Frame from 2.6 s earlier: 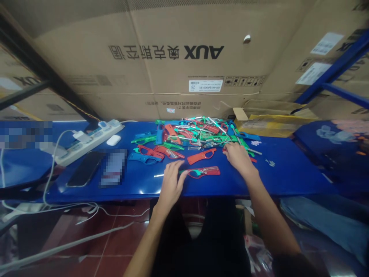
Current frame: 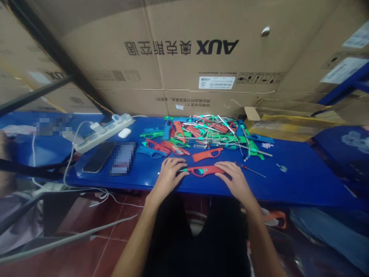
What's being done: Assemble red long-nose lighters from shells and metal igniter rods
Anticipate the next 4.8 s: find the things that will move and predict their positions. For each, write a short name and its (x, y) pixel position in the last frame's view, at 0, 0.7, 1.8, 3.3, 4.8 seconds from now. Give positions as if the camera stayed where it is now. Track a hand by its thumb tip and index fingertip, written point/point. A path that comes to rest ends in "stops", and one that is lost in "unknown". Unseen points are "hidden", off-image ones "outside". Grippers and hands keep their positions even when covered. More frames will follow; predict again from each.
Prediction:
red long-nose lighter body with metal rod: (194, 171) (193, 171) (196, 171) (208, 184) (222, 185)
red lighter shell half: (208, 170) (208, 170) (208, 171) (214, 193) (227, 195)
left hand: (189, 172)/(189, 167) (189, 171)/(191, 167) (188, 169)/(196, 165) (205, 167)/(212, 165) (226, 162)/(228, 183)
right hand: (217, 172)/(213, 166) (216, 172)/(213, 167) (216, 174)/(213, 170) (206, 195)/(204, 201) (216, 194)/(211, 202)

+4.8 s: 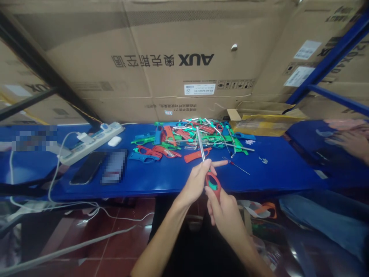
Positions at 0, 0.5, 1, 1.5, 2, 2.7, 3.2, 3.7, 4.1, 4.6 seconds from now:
red long-nose lighter body with metal rod: (210, 179) (208, 173) (182, 163) (196, 159) (173, 161) (176, 160) stops
red lighter shell half: (215, 188) (213, 182) (193, 178) (198, 178) (177, 174) (179, 173) stops
left hand: (211, 158)/(215, 177) (205, 162)/(217, 167) (176, 148)/(187, 153) (200, 161)/(209, 155) (181, 161)/(181, 159) (184, 160)/(185, 157) stops
right hand: (206, 188)/(203, 198) (205, 182)/(203, 180) (201, 181)/(197, 192) (200, 186)/(197, 197) (270, 166)/(269, 168) (266, 163)/(266, 165) (273, 161)/(272, 161) (267, 161)/(267, 162) stops

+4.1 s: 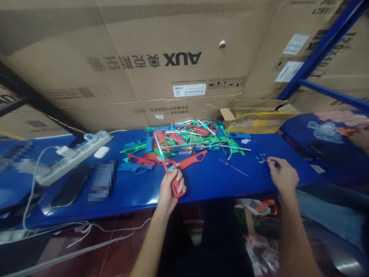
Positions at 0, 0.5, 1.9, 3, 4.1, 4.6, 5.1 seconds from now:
red long-nose lighter body with metal rod: (170, 168) (171, 169) (165, 168) (156, 174) (189, 179) (184, 178) (185, 178)
red lighter shell half: (175, 185) (177, 185) (172, 178) (166, 181) (204, 178) (208, 177) (210, 180)
small screwdriver: (229, 165) (229, 165) (229, 165) (229, 165) (229, 165) (231, 157) (225, 163)
left hand: (179, 169)/(180, 166) (179, 168)/(181, 165) (163, 164)/(172, 163) (150, 171)/(163, 177) (205, 182)/(206, 174) (211, 184)/(210, 172) (213, 183)/(214, 176)
right hand: (267, 159)/(265, 159) (265, 160)/(266, 161) (178, 185)/(178, 187) (172, 191)/(170, 185) (216, 175)/(211, 166) (226, 160)/(224, 156) (225, 162)/(228, 151)

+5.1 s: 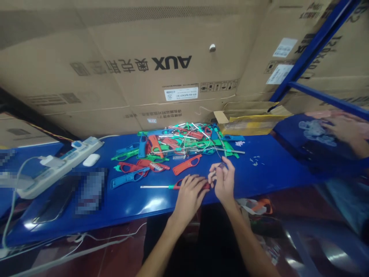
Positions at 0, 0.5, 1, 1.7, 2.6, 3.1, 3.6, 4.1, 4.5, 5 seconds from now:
small screwdriver: (219, 168) (221, 170) (219, 170) (213, 171) (223, 168) (223, 168) (221, 168) (211, 173) (224, 167) (221, 165)
right hand: (219, 167)/(222, 157) (220, 169)/(223, 159) (216, 171)/(220, 160) (210, 175)/(211, 160) (217, 169)/(232, 153) (216, 169)/(230, 154) (215, 170)/(226, 155) (215, 176)/(211, 169) (220, 166)/(233, 152) (216, 167)/(227, 152)

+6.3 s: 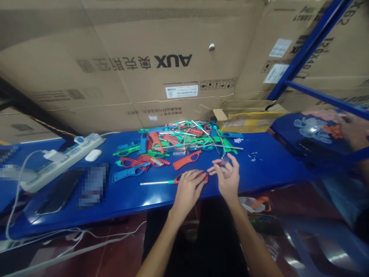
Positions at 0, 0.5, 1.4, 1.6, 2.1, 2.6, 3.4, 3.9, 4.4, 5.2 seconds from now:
red long-nose lighter body with metal rod: (178, 179) (178, 180) (178, 179) (179, 180) (178, 178) (179, 178) (179, 181) (178, 181) (178, 178) (163, 186)
red lighter shell half: (205, 178) (204, 178) (203, 179) (203, 179) (203, 177) (204, 178) (203, 178) (202, 179) (202, 178) (187, 181)
small screwdriver: (221, 163) (216, 168) (218, 168) (218, 168) (212, 171) (218, 168) (217, 165) (212, 163) (217, 165) (192, 163)
left hand: (207, 181)/(209, 176) (206, 181)/(207, 174) (207, 181)/(208, 176) (208, 181)/(208, 175) (208, 181)/(210, 175) (207, 180)/(209, 176) (208, 180)/(210, 177) (207, 180)/(208, 176) (206, 179)/(209, 176) (192, 183)/(189, 176)
right hand: (216, 166)/(226, 154) (213, 171)/(218, 158) (214, 169)/(223, 157) (213, 170)/(221, 158) (210, 172)/(213, 161) (221, 171)/(220, 162) (213, 168)/(214, 161) (211, 165)/(208, 159) (216, 167)/(211, 162) (193, 168)/(191, 158)

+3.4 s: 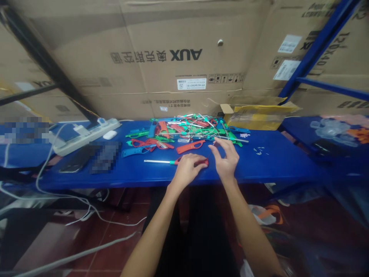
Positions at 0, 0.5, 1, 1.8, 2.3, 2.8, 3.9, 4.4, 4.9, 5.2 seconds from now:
red long-nose lighter body with metal rod: (179, 162) (178, 162) (178, 160) (164, 165) (168, 163) stops
red lighter shell half: (203, 162) (202, 163) (202, 163) (187, 163) (190, 164) (190, 165) (190, 168) stops
small screwdriver: (216, 143) (211, 141) (215, 142) (191, 140) (194, 144) (197, 145) (198, 149) (196, 149) stops
left hand: (207, 165)/(210, 161) (206, 165)/(208, 161) (206, 164)/(208, 161) (191, 166)/(190, 159) (195, 168)/(194, 159) (195, 168)/(193, 159) (196, 171)/(194, 158) stops
right hand: (212, 146)/(213, 138) (209, 142)/(208, 136) (214, 144)/(209, 139) (192, 146)/(191, 135) (193, 148)/(190, 140) (199, 147)/(194, 137) (198, 152)/(195, 141) (199, 152)/(194, 141) (198, 153)/(191, 145) (199, 152)/(192, 145)

